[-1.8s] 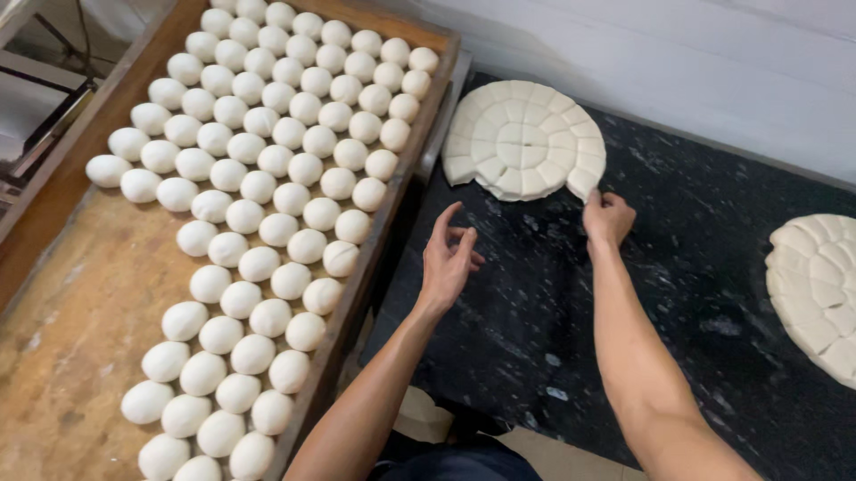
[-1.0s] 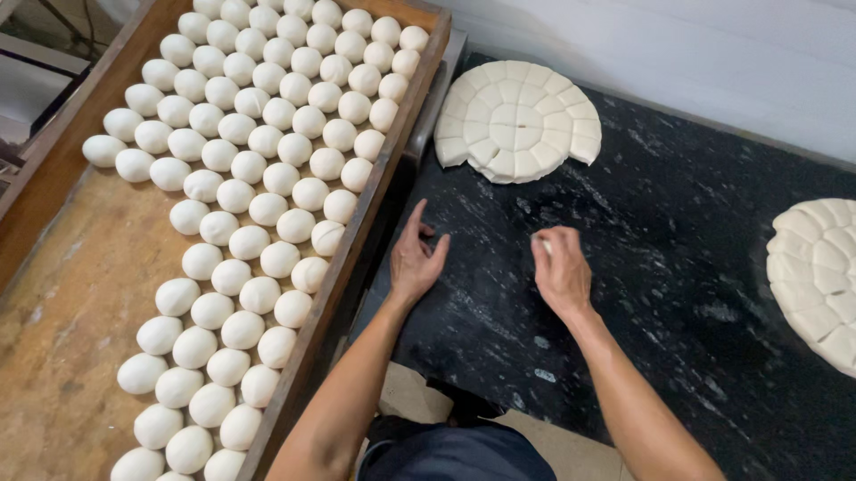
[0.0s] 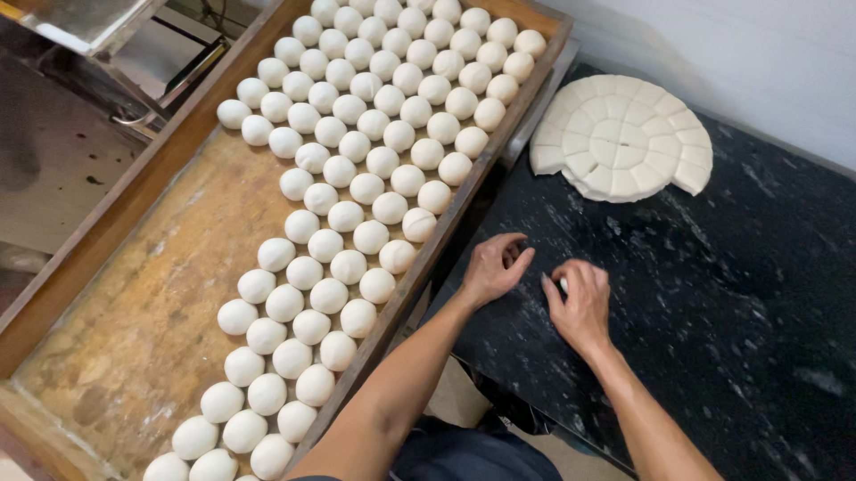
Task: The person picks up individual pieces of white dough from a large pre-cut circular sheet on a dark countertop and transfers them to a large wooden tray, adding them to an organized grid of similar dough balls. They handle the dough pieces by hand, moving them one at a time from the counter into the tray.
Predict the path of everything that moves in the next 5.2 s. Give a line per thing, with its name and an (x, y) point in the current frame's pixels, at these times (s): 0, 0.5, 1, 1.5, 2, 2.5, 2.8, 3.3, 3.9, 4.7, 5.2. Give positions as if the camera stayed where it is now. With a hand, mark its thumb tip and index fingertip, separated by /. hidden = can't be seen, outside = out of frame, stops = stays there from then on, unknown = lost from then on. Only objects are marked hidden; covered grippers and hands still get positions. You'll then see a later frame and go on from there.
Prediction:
white dough piece: (564, 285) (568, 254) (580, 233) (577, 227) (604, 233) (519, 210) (291, 190) (266, 203) stops
white dough piece: (599, 183) (599, 183) (599, 183) (599, 183) (599, 183) (599, 183) (599, 183) (599, 183) (593, 173) (566, 259) (621, 288)
white dough piece: (579, 167) (579, 167) (579, 167) (579, 167) (579, 167) (579, 167) (579, 167) (579, 167) (579, 167) (541, 260) (500, 221)
left hand: (532, 251)/(524, 236) (532, 250)/(523, 236) (531, 248)/(522, 234) (525, 244)/(517, 230) (526, 244)/(525, 233) (360, 211)/(369, 201) (297, 234)/(307, 225) (357, 214)/(365, 205) (535, 245)/(529, 241) (540, 237)/(540, 242) (508, 226)/(495, 214)
right hand: (546, 283)/(557, 279) (541, 248)/(559, 243) (553, 224)/(572, 225) (549, 219)/(570, 224) (585, 225)/(598, 228) (509, 228)/(513, 197) (287, 205)/(267, 165) (357, 164)/(358, 119) (616, 161)/(616, 173) (556, 267)/(574, 241) (611, 290)/(629, 267)

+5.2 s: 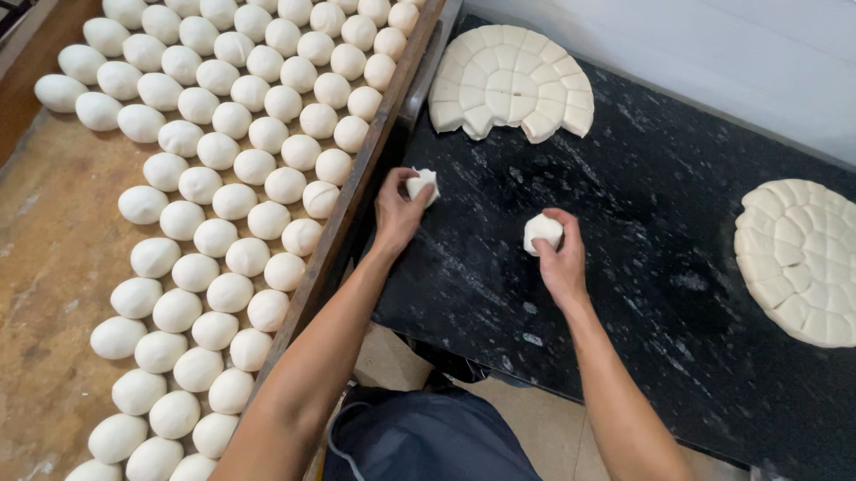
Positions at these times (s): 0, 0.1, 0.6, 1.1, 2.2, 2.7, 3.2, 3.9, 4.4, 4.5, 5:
white dough piece: (542, 234) (540, 236) hidden hidden (526, 205) (530, 187) (490, 184) (134, 142) stops
white dough piece: (421, 186) (436, 206) (432, 193) hidden (445, 199) (437, 200) (437, 200) (431, 195) (426, 192) (443, 191) (521, 190)
left hand: (430, 189)/(415, 178) (441, 209)/(432, 191) (431, 214)/(413, 176) (420, 224)/(401, 188) (435, 202)/(426, 190) (401, 170)/(398, 155) (238, 167)/(241, 155) (195, 182)/(199, 172) (400, 162)/(403, 152) (424, 169)/(425, 159) (437, 194)/(430, 192)
right hand: (533, 237)/(546, 213) (528, 227)/(539, 220) (474, 229)/(483, 225) (396, 164)/(412, 166) (507, 198)/(515, 194) (505, 187)/(518, 187) (473, 189)/(486, 162) (159, 125)/(124, 54) (413, 189)/(411, 175) (417, 215)/(414, 202) (494, 184)/(510, 186)

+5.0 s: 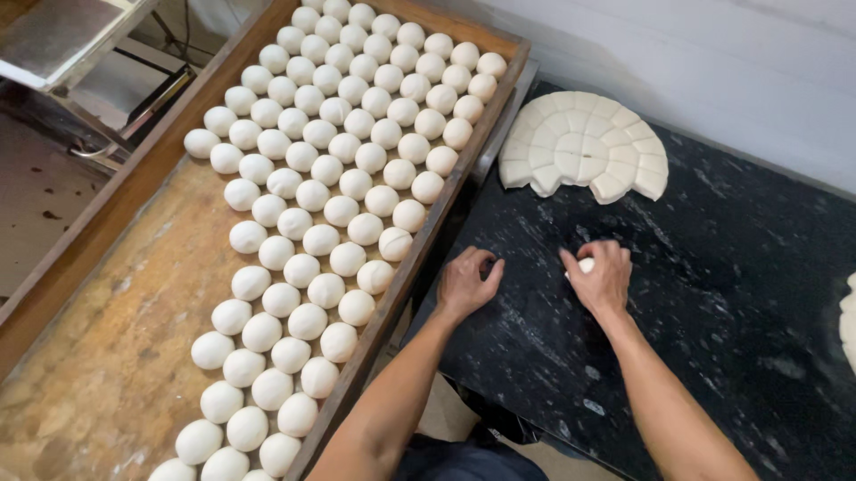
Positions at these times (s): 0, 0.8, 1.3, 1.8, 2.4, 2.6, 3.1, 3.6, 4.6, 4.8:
white dough piece: (586, 265) (533, 280) (538, 266) (554, 258) (575, 274) (576, 279) (265, 182) (218, 183) stops
white dough piece: (544, 180) (544, 180) (544, 180) (544, 180) (544, 180) (544, 180) (544, 180) (544, 180) (561, 205) (596, 263)
left hand: (498, 261)/(491, 259) (488, 263)/(484, 260) (489, 266)/(482, 262) (492, 267)/(485, 263) (491, 261)/(484, 252) (473, 240)/(472, 231) (253, 221)/(251, 210) (290, 207)/(293, 196) (508, 259)/(502, 254) (510, 263)/(503, 258)
right hand: (557, 256)/(574, 259) (513, 275)/(526, 272) (519, 261)/(536, 259) (535, 251)/(549, 254) (556, 274)/(572, 264) (562, 290)/(575, 262) (267, 196)/(256, 163) (276, 150)/(270, 111) (555, 199)/(570, 195) (578, 260)/(592, 244)

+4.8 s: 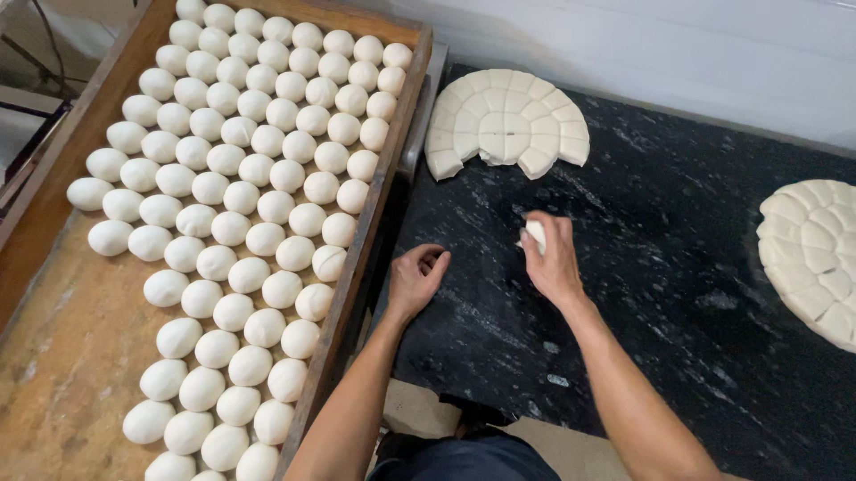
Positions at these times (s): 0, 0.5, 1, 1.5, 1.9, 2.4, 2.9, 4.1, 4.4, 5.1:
white dough piece: (534, 237) (503, 279) (505, 257) (507, 238) (528, 238) (532, 234) (508, 240) (69, 204) stops
left hand: (449, 254)/(442, 250) (451, 255)/(443, 253) (452, 255)/(445, 252) (451, 254)/(444, 252) (452, 256)/(443, 248) (443, 249)/(442, 248) (317, 220)/(328, 204) (276, 187)/(291, 182) (435, 209)/(445, 205) (456, 229)/(452, 224)
right hand: (516, 237)/(527, 218) (490, 272)/(498, 269) (481, 254)/(496, 253) (484, 235)/(500, 235) (507, 234)/(519, 235) (513, 232)/(523, 230) (492, 247)/(501, 222) (299, 113)/(303, 97) (537, 167)/(544, 163) (518, 149)/(525, 152)

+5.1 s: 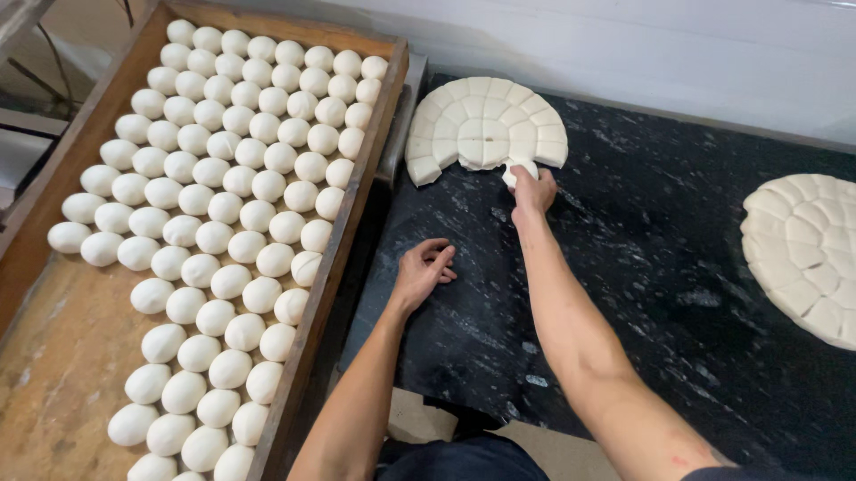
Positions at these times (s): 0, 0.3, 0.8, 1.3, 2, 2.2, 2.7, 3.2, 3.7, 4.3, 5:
white dough piece: (520, 174) (538, 258) (500, 290) (493, 274) (529, 256) (509, 235) (534, 231) (382, 220) (122, 271) (116, 281) (116, 281)
white dough piece: (551, 154) (551, 154) (551, 154) (551, 154) (551, 154) (551, 154) (551, 154) (551, 154) (551, 154) (551, 154) (564, 168)
left hand: (452, 246)/(449, 240) (447, 259)/(445, 252) (435, 262)/(432, 255) (436, 264)/(430, 257) (438, 263)/(431, 257) (441, 264)/(433, 257) (442, 265)/(441, 256) (237, 268)/(247, 256) (143, 318)/(154, 305) (390, 238)/(391, 229) (488, 259)/(478, 252)
right hand: (514, 164)/(522, 166) (526, 249)/(536, 238) (484, 284)/(493, 277) (474, 275)/(485, 268) (507, 248)/(519, 244) (491, 231)/(503, 231) (515, 225)/(529, 224) (369, 246)/(367, 213) (116, 284)/(56, 246) (456, 151)/(466, 139) (558, 159)/(569, 162)

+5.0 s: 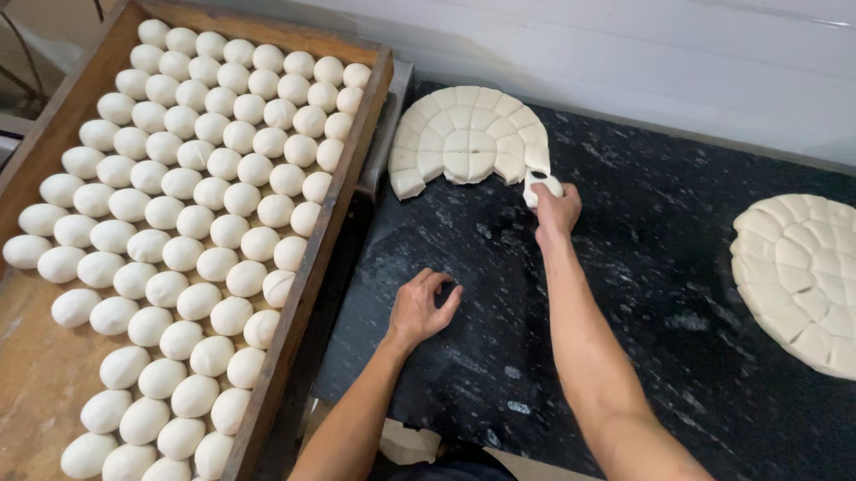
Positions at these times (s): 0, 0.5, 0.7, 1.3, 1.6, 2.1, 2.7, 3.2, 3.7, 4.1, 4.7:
white dough piece: (542, 191) (518, 264) (474, 283) (461, 295) (501, 280) (499, 278) (512, 251) (457, 265) (5, 290) outside outside
left hand: (459, 289)/(450, 281) (419, 287)/(414, 278) (397, 288)/(393, 279) (393, 292)/(388, 283) (394, 293)/(389, 284) (395, 292)/(390, 284) (401, 290)/(389, 279) (275, 262)/(280, 244) (48, 341)/(60, 327) (67, 334)/(83, 318) (400, 261)/(397, 246)
right hand: (535, 182)/(547, 185) (495, 257)/(511, 252) (451, 282)/(467, 280) (437, 293)/(452, 291) (476, 270)/(489, 270) (477, 270)/(489, 265) (490, 246)/(502, 245) (446, 279)/(455, 249) (23, 300)/outside (14, 285)/outside (496, 161)/(510, 154)

